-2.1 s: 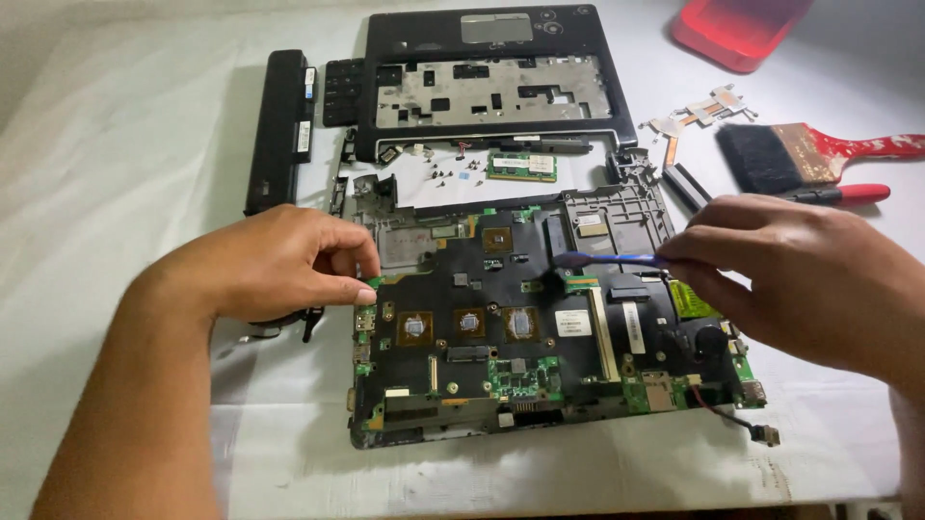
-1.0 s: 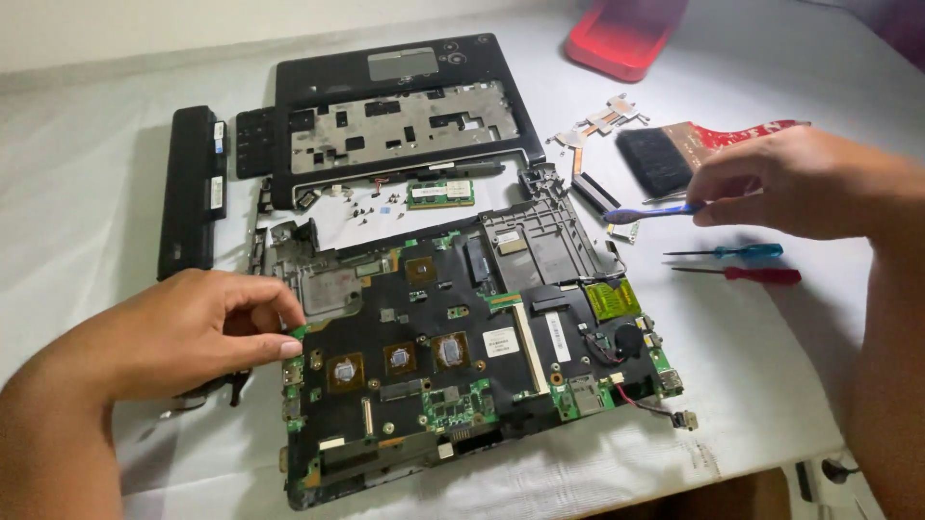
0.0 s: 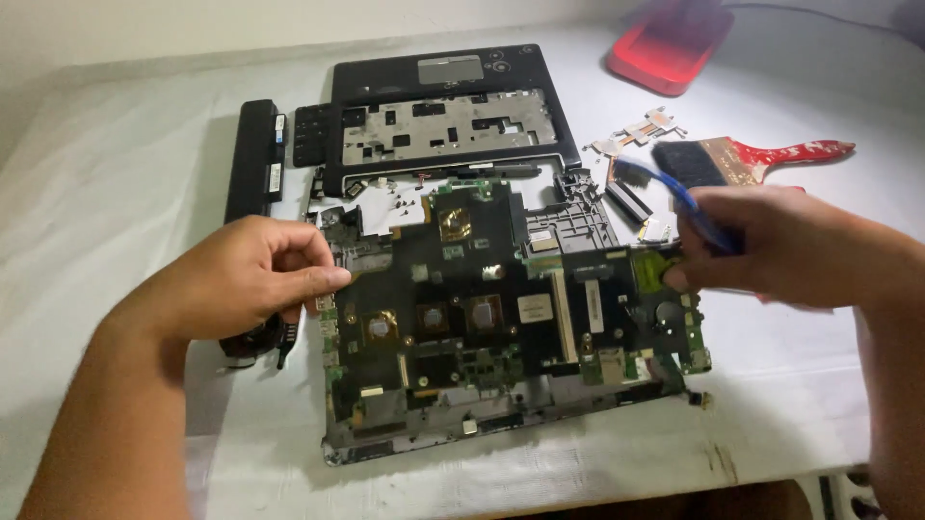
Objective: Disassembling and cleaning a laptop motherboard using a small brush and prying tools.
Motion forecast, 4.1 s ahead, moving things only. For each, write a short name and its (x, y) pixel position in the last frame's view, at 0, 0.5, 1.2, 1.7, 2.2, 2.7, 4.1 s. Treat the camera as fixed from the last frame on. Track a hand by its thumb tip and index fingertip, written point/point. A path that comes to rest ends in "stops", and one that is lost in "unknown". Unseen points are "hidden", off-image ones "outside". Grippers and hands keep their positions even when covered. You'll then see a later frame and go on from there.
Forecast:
black and green laptop motherboard: (503, 311) (500, 183) (453, 273) (452, 276) (454, 281) (452, 282) (449, 291)
blue toothbrush: (682, 196) (865, 156) (599, 353) (630, 331) (609, 344) (653, 357) (675, 294)
left hand: (346, 280)/(324, 302) (273, 158)/(288, 180) (299, 231)/(303, 191) (304, 238)/(304, 198) (310, 242)/(308, 203) (307, 245)/(308, 202) (316, 252)/(314, 215)
right hand: (673, 282)/(720, 261) (730, 201)/(772, 166) (610, 353)/(598, 347) (662, 332)/(630, 334) (633, 347)/(621, 343) (684, 348)/(675, 353) (708, 296)/(700, 299)

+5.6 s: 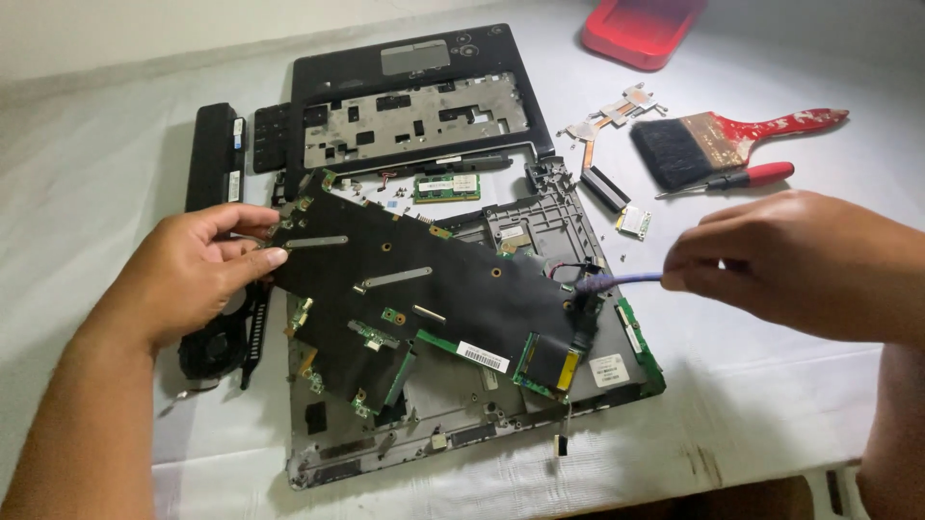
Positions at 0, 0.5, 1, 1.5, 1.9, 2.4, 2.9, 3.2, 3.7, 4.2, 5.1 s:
black and green laptop motherboard: (421, 292) (421, 294) (429, 296) (432, 294) (432, 292) (438, 291) (436, 292) (434, 289) (400, 286) (426, 289) (437, 293)
blue toothbrush: (646, 277) (625, 266) (586, 341) (589, 351) (466, 307) (452, 357) (408, 359) (391, 325) (338, 355) (385, 366) (441, 296)
left hand: (279, 260)/(283, 220) (282, 260)/(284, 222) (283, 256)/(284, 222) (285, 255)/(290, 223) (287, 253)/(290, 218) (290, 247)/(290, 213) stops
right hand: (677, 276)/(670, 283) (653, 271)/(658, 276) (618, 344)/(611, 344) (623, 350)/(610, 346) (493, 316)/(490, 302) (482, 351)/(479, 343) (436, 357)/(434, 351) (415, 334)/(424, 319) (359, 357)/(366, 350) (404, 371)/(409, 359) (467, 308)/(465, 293)

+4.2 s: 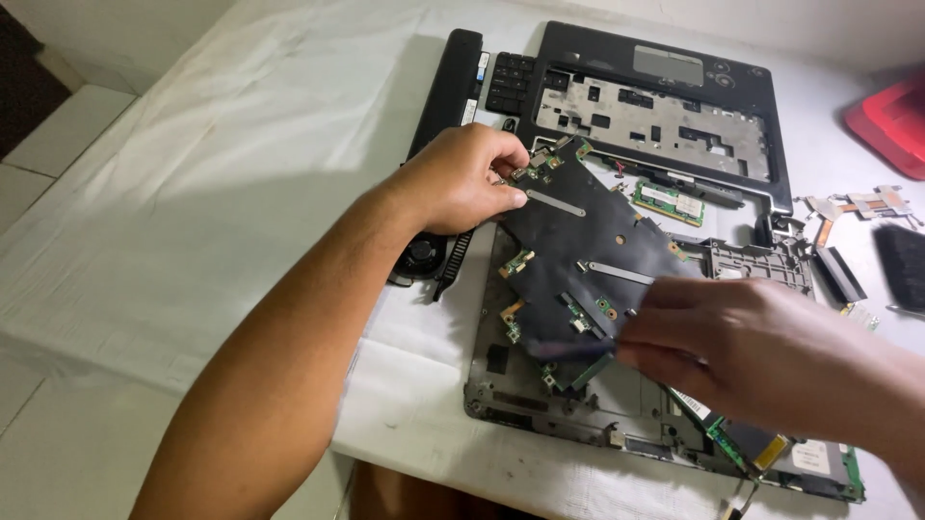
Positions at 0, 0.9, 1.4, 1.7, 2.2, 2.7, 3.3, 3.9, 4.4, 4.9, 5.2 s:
black and green laptop motherboard: (624, 292) (640, 301) (636, 297) (639, 300) (638, 302) (633, 304) (627, 308) (615, 308) (616, 307) (624, 307) (635, 305)
blue toothbrush: (596, 348) (673, 309) (643, 267) (654, 281) (681, 261) (747, 267) (805, 326) (890, 362) (897, 362) (782, 349) (753, 365)
left hand: (524, 199)/(526, 165) (531, 198)/(532, 163) (528, 196)/(533, 165) (529, 199)/(533, 164) (528, 200)/(533, 168) (529, 198)/(536, 164) (528, 206)/(532, 175) (527, 211)/(531, 180) (523, 209)/(529, 184) (525, 205)/(529, 173) (526, 203)/(528, 169)
right hand: (627, 362)/(617, 352) (707, 332)/(696, 315) (660, 291)/(657, 274) (678, 306)/(677, 297) (700, 284)/(694, 276) (776, 288)/(767, 285) (838, 343)/(817, 342) outside outside (818, 373)/(802, 364) (800, 386)/(785, 368)

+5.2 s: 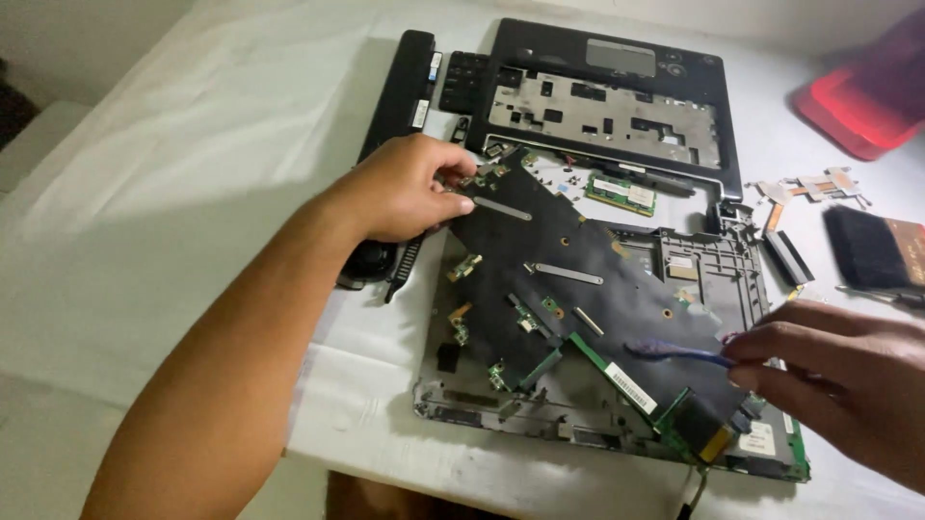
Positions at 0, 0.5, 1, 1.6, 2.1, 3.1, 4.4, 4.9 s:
black and green laptop motherboard: (585, 300) (589, 299) (552, 284) (580, 294) (550, 295) (576, 295) (591, 301) (585, 299)
blue toothbrush: (697, 354) (596, 330) (521, 285) (540, 238) (500, 207) (509, 200) (561, 161) (631, 150)
left hand: (471, 205)/(474, 171) (474, 206)/(477, 173) (477, 205)/(476, 187) (475, 202)/(474, 185) (452, 103)/(409, 176) (479, 121)/(469, 142) (458, 199)/(481, 154) (457, 201)/(480, 156)
right hand: (740, 372)/(728, 355) (635, 350)/(608, 329) (577, 309)/(532, 287) (581, 267)/(569, 247) (527, 221)/(509, 210) (526, 221)/(520, 210) (580, 190)/(574, 174) (649, 163)/(648, 163)

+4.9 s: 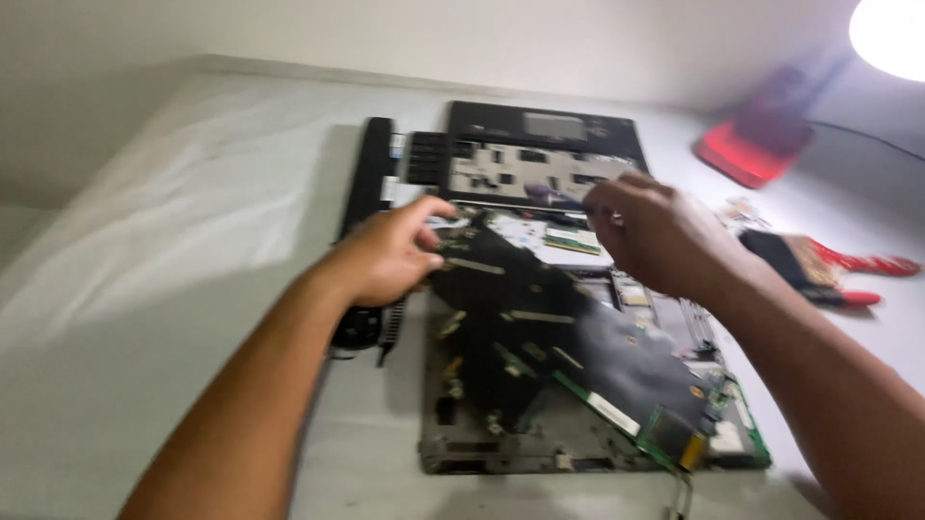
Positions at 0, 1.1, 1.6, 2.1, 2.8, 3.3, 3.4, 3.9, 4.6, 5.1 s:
black and green laptop motherboard: (559, 337) (526, 344) (551, 337) (567, 337) (575, 342) (565, 353) (565, 353) (565, 341) (568, 344) (570, 346)
blue toothbrush: (578, 205) (829, 338) (830, 339) hidden hidden hidden hidden hidden hidden hidden
left hand: (434, 262)/(449, 220) (449, 263)/(447, 231) (460, 243)/(457, 212) (451, 236)/(458, 217) (448, 273)/(439, 257) (452, 386)/(433, 417) (462, 405)/(448, 419) (466, 415)/(454, 417) (461, 442)/(474, 421) (465, 447)/(478, 423)
right hand: (594, 215)/(594, 215) (873, 343)/(843, 348) (816, 303)/(817, 292) (710, 363)/(703, 345) (711, 351)/(711, 345) (642, 371)/(632, 344) (591, 396)/(578, 372) (559, 404)/(532, 381) (560, 426)/(537, 378) (569, 426)/(536, 381)

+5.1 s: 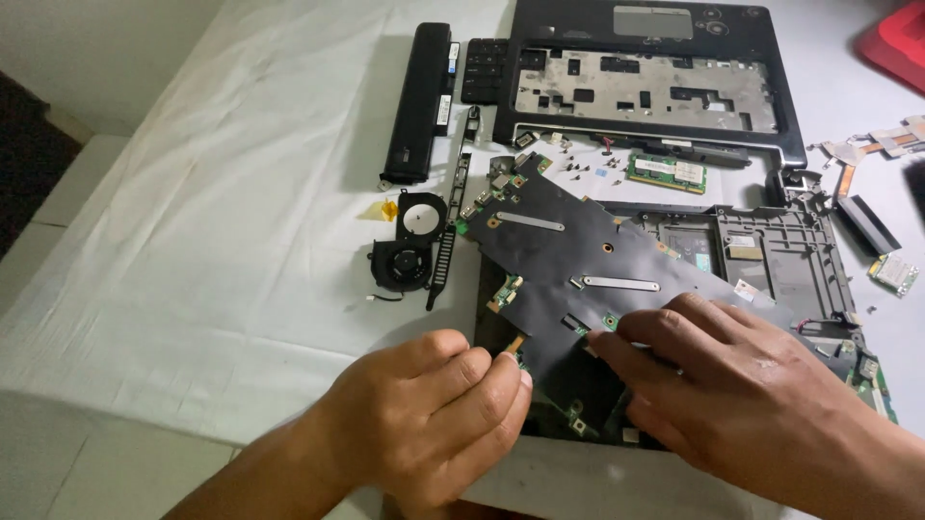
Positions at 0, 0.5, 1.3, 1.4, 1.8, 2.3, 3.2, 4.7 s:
black and green laptop motherboard: (645, 302) (642, 302) (642, 302) (641, 302) (642, 297) (642, 297) (640, 298) (636, 322)
left hand: (507, 421)/(525, 389) (513, 422)/(527, 391) (510, 417)/(525, 391) (509, 418)/(525, 391) (546, 442)/(555, 418) (559, 464)/(567, 436) (560, 467)/(560, 442) (462, 248)/(457, 231)
right hand: (635, 394)/(599, 342) (638, 386)/(597, 342) (630, 387)/(602, 342) (629, 391)/(601, 342) (627, 384)/(601, 335) (629, 384)/(600, 336) (623, 386)/(596, 341) (646, 424)/(599, 384)

